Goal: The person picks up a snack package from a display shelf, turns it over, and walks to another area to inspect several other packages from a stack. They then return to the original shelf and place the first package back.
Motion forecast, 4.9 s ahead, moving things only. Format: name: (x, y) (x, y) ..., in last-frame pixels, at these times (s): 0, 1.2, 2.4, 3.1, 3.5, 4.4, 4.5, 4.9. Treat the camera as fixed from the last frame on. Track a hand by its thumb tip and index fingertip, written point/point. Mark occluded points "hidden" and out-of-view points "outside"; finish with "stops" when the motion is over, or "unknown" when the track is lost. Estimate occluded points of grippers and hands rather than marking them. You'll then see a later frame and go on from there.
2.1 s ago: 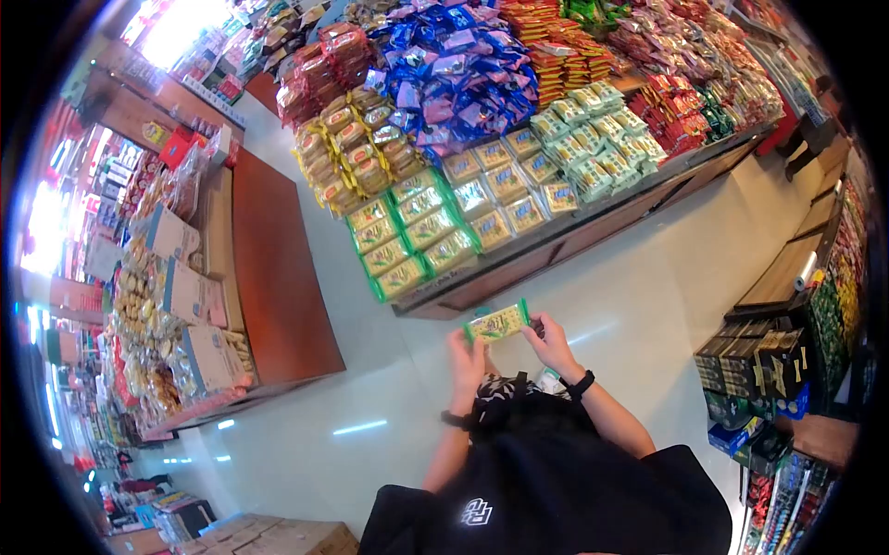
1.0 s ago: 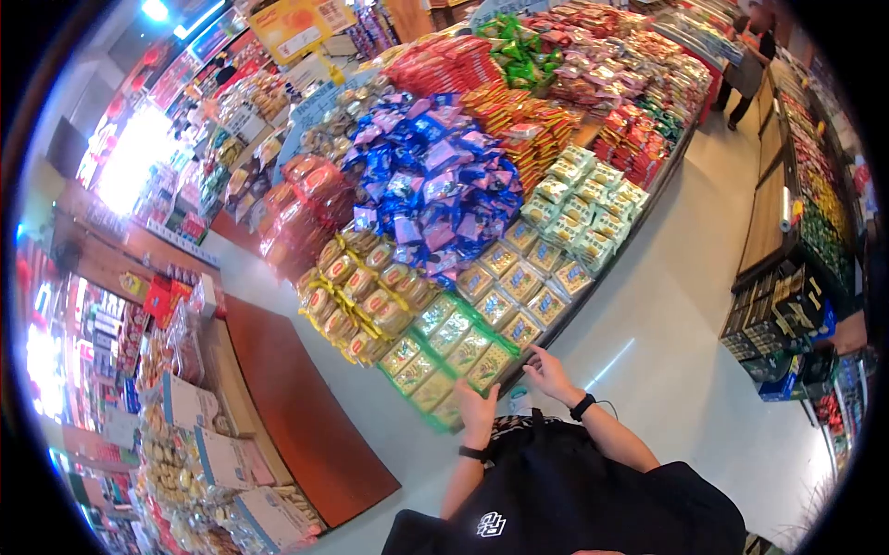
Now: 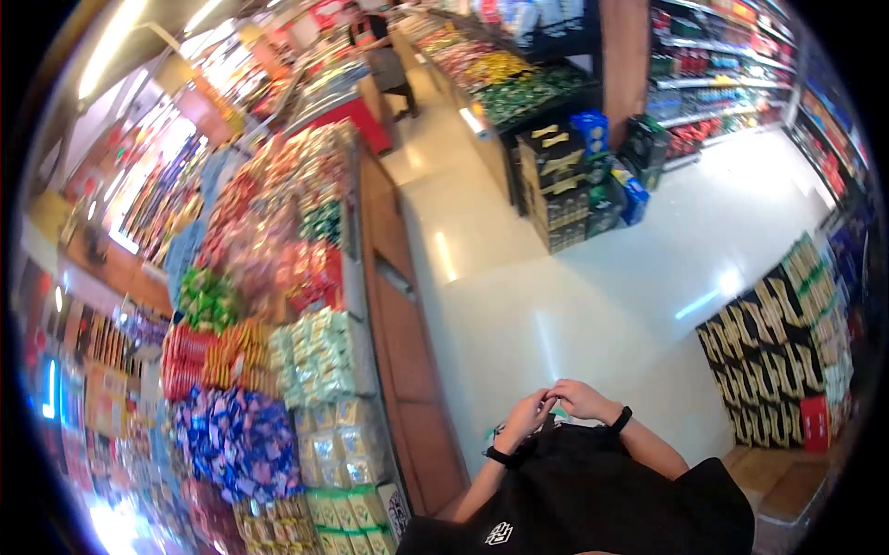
green-edged yellow cracker pack: hidden (810, 251) (810, 251) (810, 251) (809, 253) (763, 253) (752, 256) (702, 281)
left hand: (553, 398)/(551, 389) (684, 343)/(682, 341) (773, 268)/(772, 266) (800, 241)/(796, 236) (800, 247)/(795, 245) (754, 253)/(748, 253) (742, 258)/(735, 257) (694, 292)/(682, 288)
right hand: (562, 398)/(549, 395) (686, 351)/(684, 345) (793, 285)/(801, 278) (803, 262)/(814, 256) (803, 264)/(812, 259) (774, 258)/(777, 245) (763, 258)/(763, 244) (715, 271)/(712, 265)

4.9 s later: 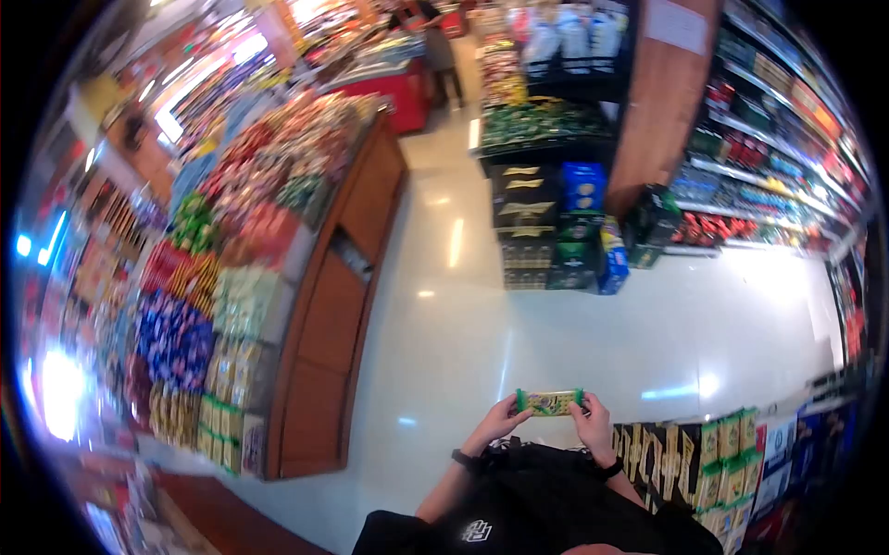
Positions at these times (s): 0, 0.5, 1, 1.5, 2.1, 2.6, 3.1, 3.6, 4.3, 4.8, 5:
green-edged yellow cracker pack: (550, 402) (456, 414) (379, 415) (318, 407) (260, 414) (219, 415) (217, 409) (219, 414) (219, 414) hidden hidden
left hand: (531, 408)/(528, 395) (435, 426)/(435, 418) (360, 430)/(361, 425) (308, 423)/(308, 419) (250, 427)/(251, 428) (206, 423)/(203, 429) (203, 416)/(203, 420) (209, 421)/(201, 419) (284, 407)/(286, 399) (365, 409)/(371, 404) (386, 420)/(395, 414)
right hand: (571, 402)/(577, 392) (470, 406)/(470, 391) (380, 398)/(375, 388) (305, 387)/(303, 384) (242, 396)/(242, 393) (208, 400)/(209, 398) (204, 398)/(205, 391) (217, 405)/(216, 403) (298, 405)/(293, 405) (369, 415)/(367, 407) (386, 425)/(387, 417)

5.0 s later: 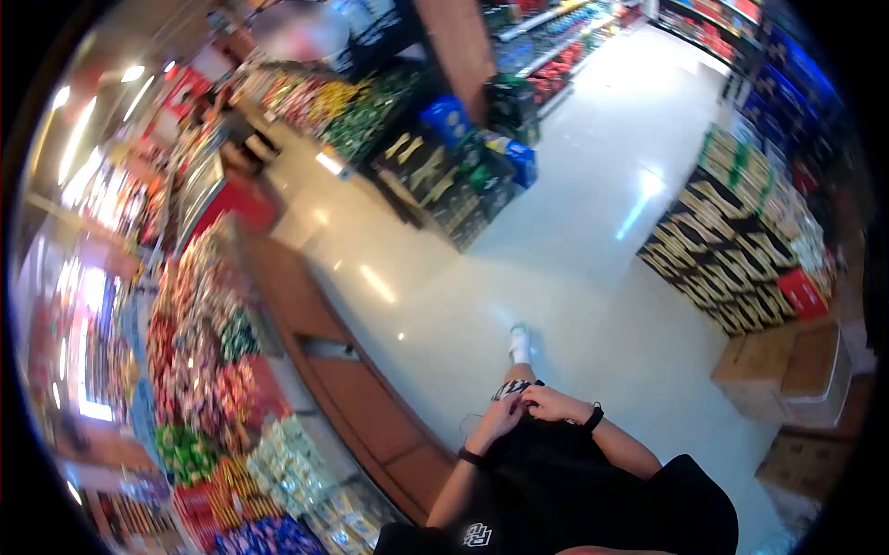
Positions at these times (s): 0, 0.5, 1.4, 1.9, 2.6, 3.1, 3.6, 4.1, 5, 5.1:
green-edged yellow cracker pack: hidden (715, 168) (715, 168) (715, 168) (712, 171) (695, 187) (665, 223) (628, 269) (584, 381) (571, 389)
left hand: (525, 402)/(523, 392) (609, 331)/(609, 327) (685, 235)/(682, 233) (698, 179)/(687, 167) (698, 172)/(689, 169) (679, 195)/(670, 188) (662, 228)/(642, 232) (631, 282)/(603, 271) (595, 387)/(568, 396) (583, 393)/(555, 405)
right hand: (530, 407)/(521, 402) (612, 341)/(608, 331) (698, 249)/(697, 243) (717, 193)/(726, 176) (719, 196)/(719, 179) (706, 191)/(706, 172) (671, 220)/(665, 200) (634, 262)/(619, 249) (595, 365)/(567, 369) (581, 374)/(553, 378)

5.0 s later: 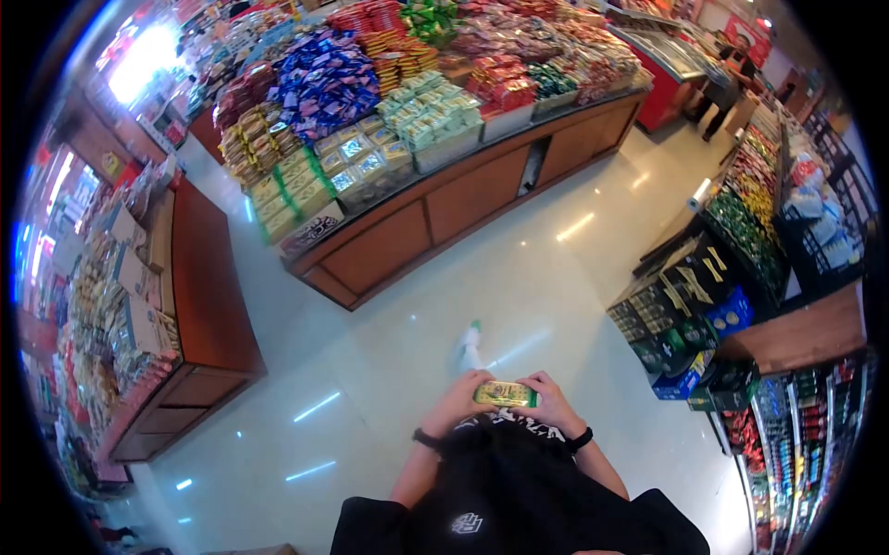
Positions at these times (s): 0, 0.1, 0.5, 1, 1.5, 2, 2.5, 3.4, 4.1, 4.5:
green-edged yellow cracker pack: (504, 394) (500, 382) (449, 332) (396, 273) (345, 214) (298, 174) (299, 182) (303, 183) (303, 183) hidden
left hand: (494, 405)/(492, 377) (489, 392)/(485, 364) (439, 344)/(430, 317) (389, 286)/(377, 265) (333, 218)/(319, 210) (290, 181)/(283, 180) (299, 181)/(288, 176) (361, 189)/(363, 181) (473, 290)/(475, 290) (492, 362)/(505, 368)
right hand: (515, 408)/(518, 380) (509, 394)/(513, 365) (461, 340)/(457, 313) (407, 274)/(404, 252) (357, 218)/(356, 195) (305, 176)/(312, 157) (304, 169)/(309, 154) (377, 210)/(376, 204) (476, 302)/(477, 292) (481, 366)/(492, 361)

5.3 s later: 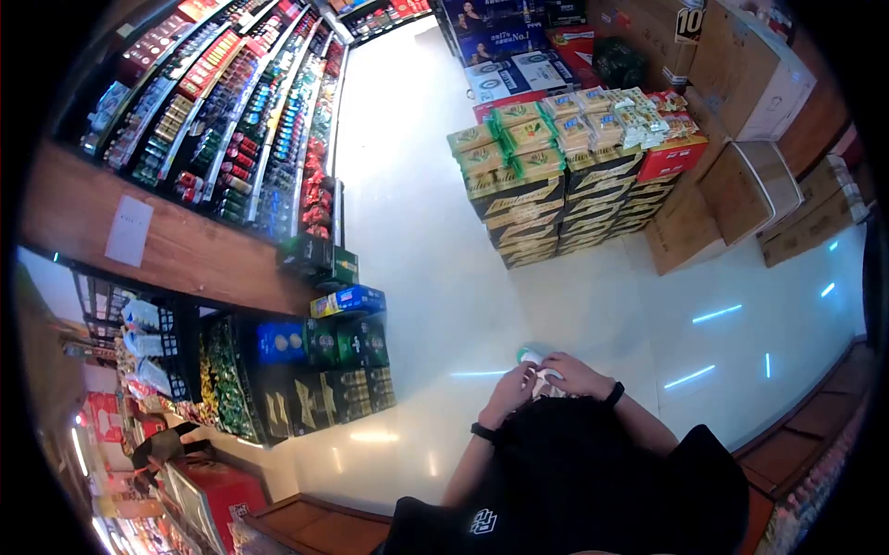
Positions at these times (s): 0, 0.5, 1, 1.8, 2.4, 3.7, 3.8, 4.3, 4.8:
green-edged yellow cracker pack: (538, 164) (538, 164) (538, 164) (538, 166) (529, 201) (490, 443) (495, 458) (543, 522) outside
left hand: (536, 374)/(536, 364) (526, 317)/(523, 308) (529, 221)/(522, 212) (528, 176)/(511, 172) (517, 210)/(502, 211) (506, 452)/(483, 469) (511, 467)/(489, 486) (556, 522)/(553, 541) outside
right hand: (548, 375)/(539, 366) (558, 313)/(554, 299) (562, 213)/(565, 192) (564, 185)/(562, 168) (550, 197)/(556, 196) (501, 429)/(464, 426) (503, 447)/(468, 446) (540, 515)/(518, 526) outside

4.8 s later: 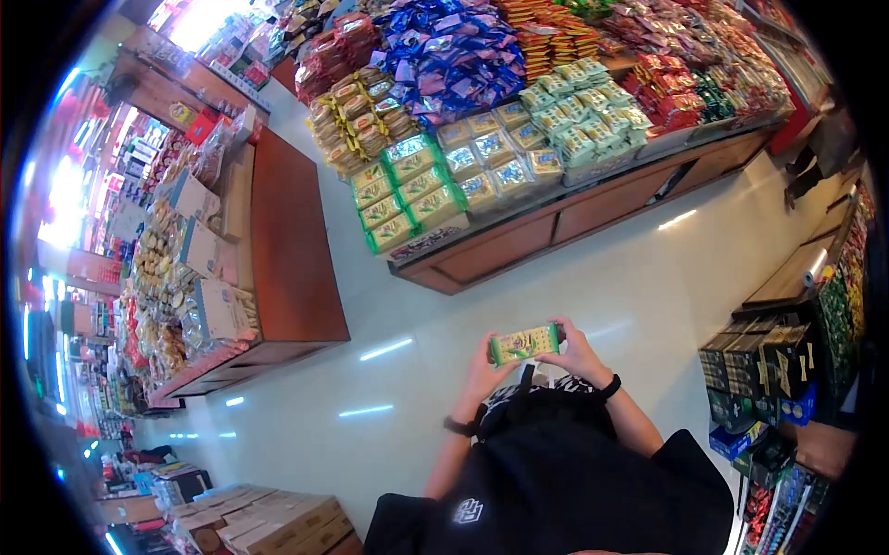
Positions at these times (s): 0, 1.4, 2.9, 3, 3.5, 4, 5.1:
green-edged yellow cracker pack: (524, 344) (428, 207) (432, 207) (432, 207) (432, 207) (432, 207) hidden
left hand: (518, 359)/(495, 327) (414, 214)/(395, 197) (408, 196)/(388, 185) (407, 199)/(381, 189) (414, 240)/(395, 244) (440, 295)/(428, 303) (513, 507)/(507, 512)
right hand: (538, 355)/(549, 317) (433, 207)/(442, 176) (421, 185)/(437, 151) (418, 178)/(433, 143) (431, 200)/(428, 198) (449, 283)/(445, 289) (497, 482)/(501, 485)

